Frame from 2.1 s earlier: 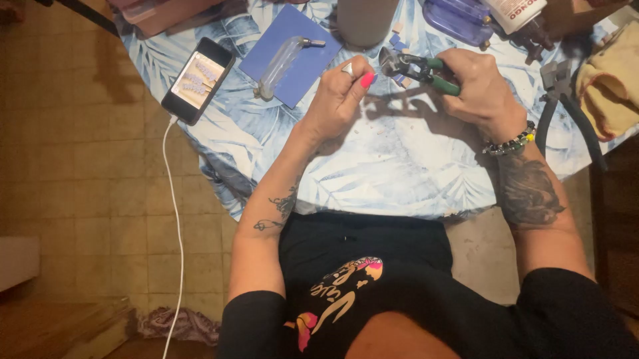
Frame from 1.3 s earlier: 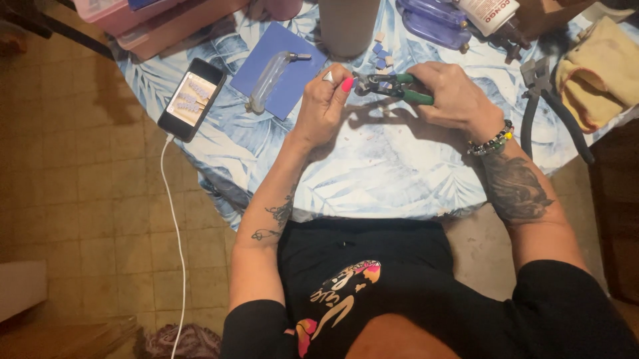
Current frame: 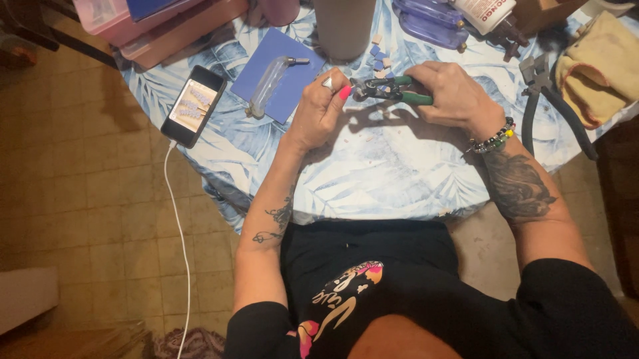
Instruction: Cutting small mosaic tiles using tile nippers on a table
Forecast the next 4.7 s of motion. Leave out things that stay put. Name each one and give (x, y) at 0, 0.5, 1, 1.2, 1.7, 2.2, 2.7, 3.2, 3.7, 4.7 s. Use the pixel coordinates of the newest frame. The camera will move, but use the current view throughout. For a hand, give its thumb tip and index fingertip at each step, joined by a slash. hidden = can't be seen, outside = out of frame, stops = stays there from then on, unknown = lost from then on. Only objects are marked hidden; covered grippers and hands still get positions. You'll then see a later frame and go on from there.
right hand: (415, 98)/(408, 83) (413, 95)/(410, 84) (414, 95)/(413, 90) (413, 95)/(414, 90) (408, 95)/(418, 94) (415, 95)/(408, 85) (414, 96)/(415, 89) stops

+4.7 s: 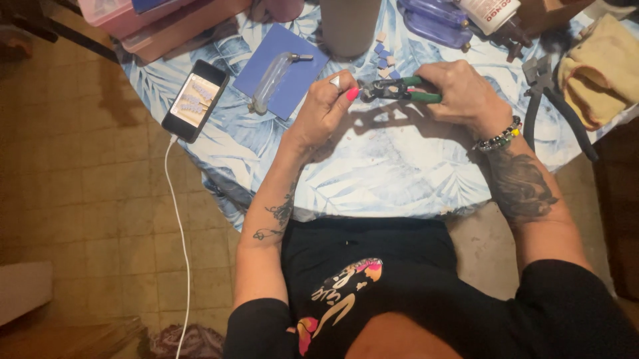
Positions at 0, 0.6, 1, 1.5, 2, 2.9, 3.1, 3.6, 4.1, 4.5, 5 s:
green-handled tile nippers: (399, 90) (405, 74) (425, 72) (414, 83) (428, 60) (421, 66) (433, 53) (443, 40) (434, 44) (430, 49) (416, 54)
small blue mosaic tile: (359, 90) (350, 70) (361, 68) (358, 66) (369, 84) (385, 91) (385, 86) (331, 138) (320, 145) stops
left hand: (354, 87)/(344, 105) (346, 72)/(346, 92) (359, 68)/(359, 91) (352, 66)/(356, 86) (366, 72)/(363, 94) (382, 86)/(386, 98) (382, 86)/(387, 88) (327, 141)/(328, 140) (313, 158)/(307, 141) (318, 151)/(313, 142) (319, 149)/(315, 139)
right hand: (414, 93)/(418, 89) (419, 89)/(418, 73) (392, 100)/(390, 85) (387, 105)/(386, 99) (390, 94)/(398, 75) (395, 91)/(396, 80) (400, 85)/(400, 73) (404, 75)/(409, 61) (399, 76)/(405, 64) (396, 81)/(400, 68) (389, 95)/(388, 85)

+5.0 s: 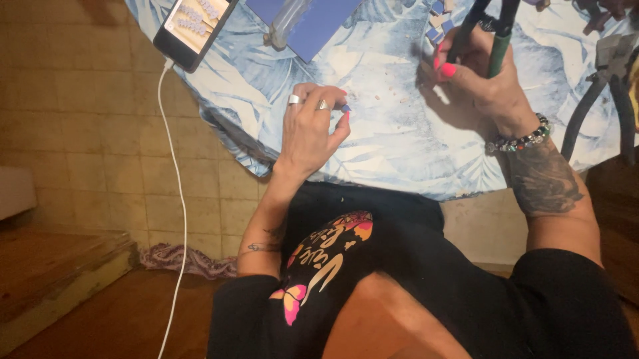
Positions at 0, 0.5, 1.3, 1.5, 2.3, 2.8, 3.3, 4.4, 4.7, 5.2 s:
green-handled tile nippers: (489, 17) (473, 31) (524, 15) (526, 11) (459, 38) (455, 43) stops
small blue mosaic tile: (345, 109) (426, 77) (462, 49) (455, 50) (425, 20) (426, 20) (429, 22) (427, 24) (423, 25) (422, 27)
left hand: (342, 114)/(340, 102) (424, 83)/(430, 65) (460, 50)/(446, 67) (454, 56)/(442, 68) (421, 18)/(403, 46) (420, 16)/(393, 49) (423, 18)/(399, 48) (420, 23)/(391, 60) (417, 25)/(404, 52) (414, 25)/(402, 54)
right hand: (440, 64)/(440, 50) (430, 74)/(430, 68) (453, 57)/(463, 46) (449, 58)/(460, 48) (487, 55)/(485, 45) (483, 64)/(475, 42) (484, 62)/(476, 43) (483, 64)/(475, 34) (466, 65)/(468, 44) (464, 61)/(474, 58)

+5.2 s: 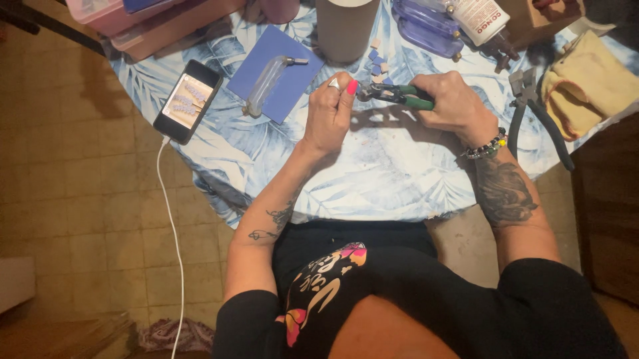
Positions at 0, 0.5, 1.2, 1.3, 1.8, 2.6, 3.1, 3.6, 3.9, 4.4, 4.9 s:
small blue mosaic tile: (357, 85) (360, 88) (362, 90) stops
left hand: (350, 84)/(348, 106) (353, 85)/(349, 103) (356, 87)/(350, 105) (354, 88)/(350, 106) (354, 90)/(350, 106) stops
right hand: (406, 105)/(414, 101) (409, 110)/(404, 90) (407, 105)/(406, 93) (406, 105)/(407, 93) (407, 107)/(411, 98) (422, 106)/(411, 99) (416, 102)/(415, 105) (423, 110)/(409, 95) (422, 108)/(407, 94) stops

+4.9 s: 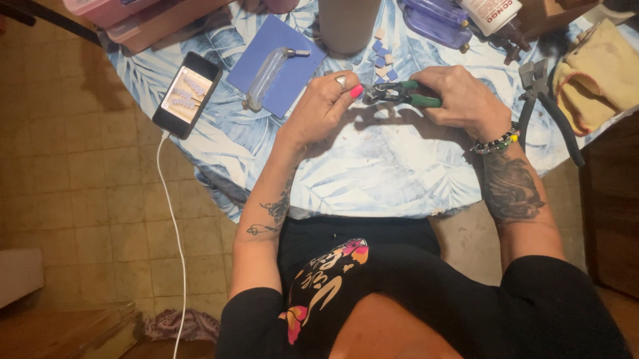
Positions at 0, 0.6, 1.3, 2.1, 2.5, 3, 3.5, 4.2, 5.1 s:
green-handled tile nippers: (401, 93) (401, 92) (401, 83) (405, 81) (405, 77) (400, 82) (396, 86) (394, 89) (407, 81)
small blue mosaic tile: (363, 88) (365, 87) (350, 99) (319, 144) (312, 145) stops
left hand: (359, 86)/(344, 104) (358, 83)/(345, 105) (342, 102)/(341, 113) (302, 157)/(313, 141) (307, 150)/(302, 145) (207, 108)/(162, 92) (223, 117)/(176, 99) (224, 118)/(180, 101) (236, 123)/(225, 111)
right hand: (424, 99)/(413, 90) (427, 100)/(417, 88) (424, 90)/(423, 87) (421, 96)/(415, 83) (418, 93)/(417, 78) (413, 96)/(410, 75) (415, 101)/(403, 75) (407, 101)/(402, 79) (409, 96)/(409, 75)

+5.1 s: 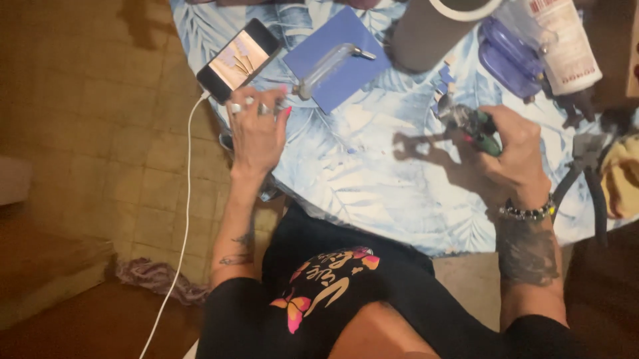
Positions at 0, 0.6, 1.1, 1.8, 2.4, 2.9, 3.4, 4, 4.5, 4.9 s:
green-handled tile nippers: (470, 124) (483, 127) (477, 120) (493, 117) (571, 115) (570, 122) (565, 126) (572, 132) (565, 125) (560, 119)
left hand: (287, 107)/(281, 92) (260, 98)/(215, 68) (266, 115)/(225, 94) (276, 121)/(235, 85) (357, 156)/(356, 139) (349, 154)/(353, 150) (412, 205)/(383, 153) (426, 133)/(464, 114) (433, 124)/(449, 119) (423, 135)/(445, 131)
right hand: (467, 139)/(474, 118) (481, 146)/(480, 116) (474, 137)/(475, 110) (475, 127)/(484, 121) (547, 125)/(527, 112) (555, 120)/(535, 109) (555, 120)/(541, 109) (563, 125)/(544, 115) (549, 125)/(522, 111) (536, 127)/(515, 112)

